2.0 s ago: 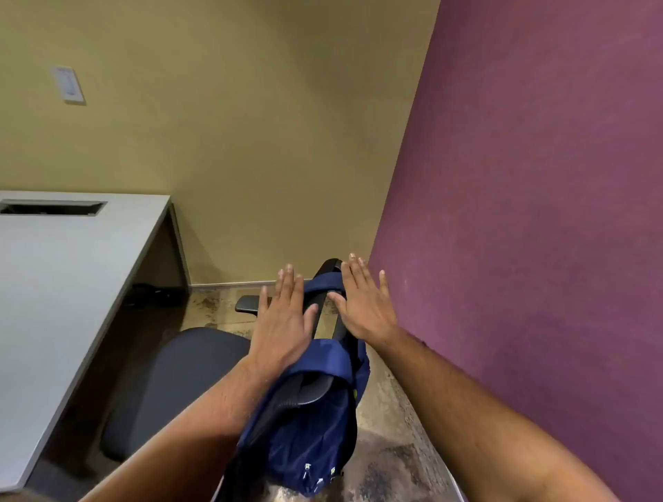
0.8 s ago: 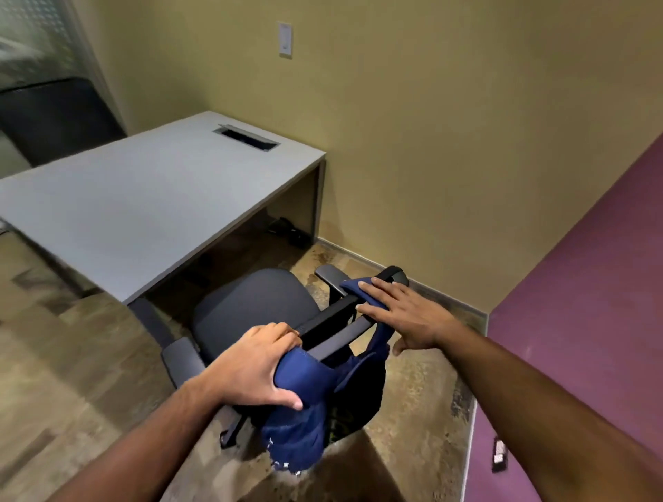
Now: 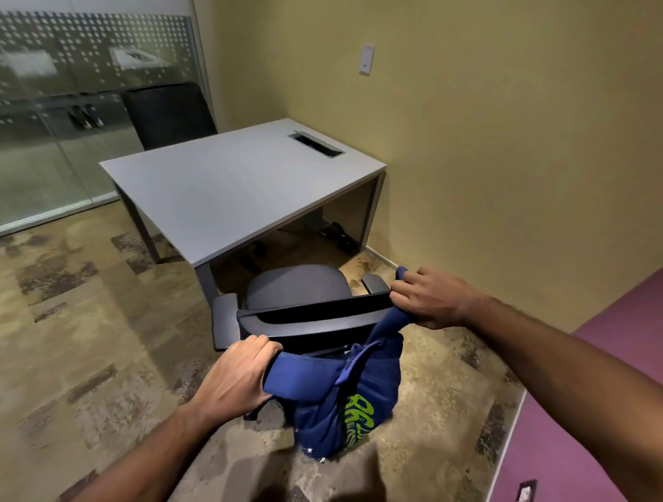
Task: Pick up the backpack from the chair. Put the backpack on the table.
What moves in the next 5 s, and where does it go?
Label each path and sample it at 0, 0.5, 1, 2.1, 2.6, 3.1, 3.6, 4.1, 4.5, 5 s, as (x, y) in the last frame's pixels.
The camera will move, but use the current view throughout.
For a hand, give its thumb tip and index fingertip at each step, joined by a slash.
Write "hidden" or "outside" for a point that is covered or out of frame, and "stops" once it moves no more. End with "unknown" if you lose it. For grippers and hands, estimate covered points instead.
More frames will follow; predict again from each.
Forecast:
blue backpack with green lettering: (347, 395) (382, 415) (377, 471) (416, 475) (484, 421) (514, 333) (505, 270) (479, 224) (453, 189) (421, 126)
left hand: (279, 382)/(279, 356) (343, 451)/(328, 364) (360, 394)/(359, 391) (434, 402)/(440, 396) (472, 351)/(479, 346) (499, 281)/(501, 277) (485, 222)/(485, 222) (454, 185)/(455, 184) (431, 151)/(429, 149) (403, 76)/(404, 71)
right hand: (415, 313)/(408, 299) (432, 326)/(425, 319) (475, 387)/(466, 368) (507, 462)/(491, 449) (542, 381)/(537, 380) (565, 296)/(542, 287) (543, 229)/(525, 226) (500, 186)/(491, 188) (463, 148)/(458, 150) (436, 74)/(436, 76)

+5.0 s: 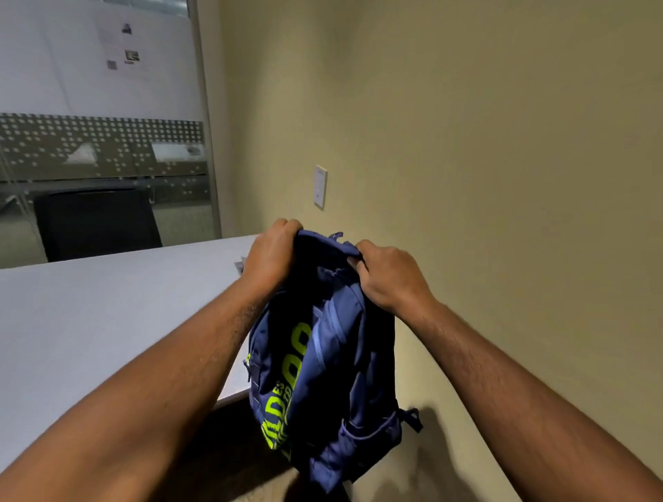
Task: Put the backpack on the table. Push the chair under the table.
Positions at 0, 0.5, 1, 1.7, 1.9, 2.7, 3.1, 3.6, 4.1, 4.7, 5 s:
blue backpack with green lettering: (323, 357) (294, 266) (296, 280) (295, 290) (291, 287) (293, 272) stops
left hand: (292, 245)/(298, 235) (278, 172)/(283, 161) (295, 188)/(302, 182) (304, 206)/(305, 204) (294, 210)/(295, 204) (269, 249)/(264, 225) (247, 329)/(233, 294) (193, 432)/(181, 372) outside unknown
right hand: (355, 255)/(362, 257) (313, 179)/(319, 185) (322, 199)/(328, 204) (329, 219)/(326, 201) (317, 221)/(323, 200) (298, 254)/(314, 229) (288, 324)/(306, 291) (249, 420)/(285, 362) outside unknown

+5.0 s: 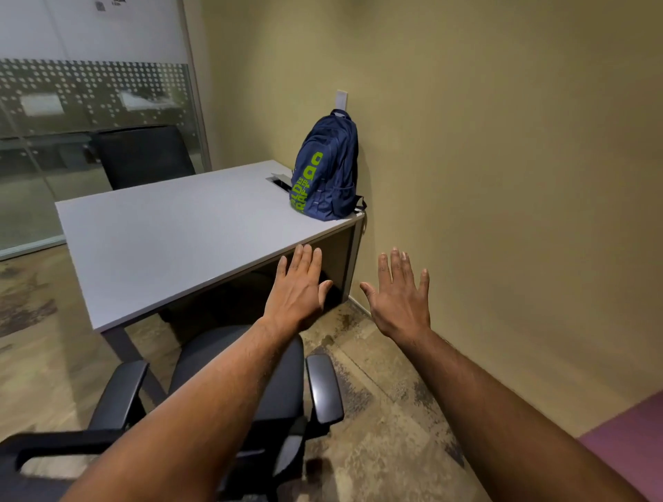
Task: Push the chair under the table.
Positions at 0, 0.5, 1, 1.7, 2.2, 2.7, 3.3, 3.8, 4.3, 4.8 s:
black office chair with armrests: (254, 409) (254, 409) (254, 409) (254, 409) (147, 437) (213, 378) (251, 307) (261, 268) (271, 248) (275, 237)
left hand: (327, 279)/(315, 248) (244, 326)/(235, 287) (142, 445)/(142, 383) outside/(124, 422) (133, 456)/(140, 390) (208, 384)/(198, 340) (260, 307)/(235, 286) (267, 263)/(240, 253) (269, 237)/(241, 231) (265, 228)/(239, 222)
right hand: (366, 280)/(386, 252) (292, 319)/(320, 283) (183, 444)/(238, 390) (159, 501)/(231, 423) (172, 455)/(240, 394) (242, 379)/(282, 336) (286, 300)/(303, 271) (287, 256)/(296, 236) (285, 230)/(289, 217) (281, 220)/(282, 210)

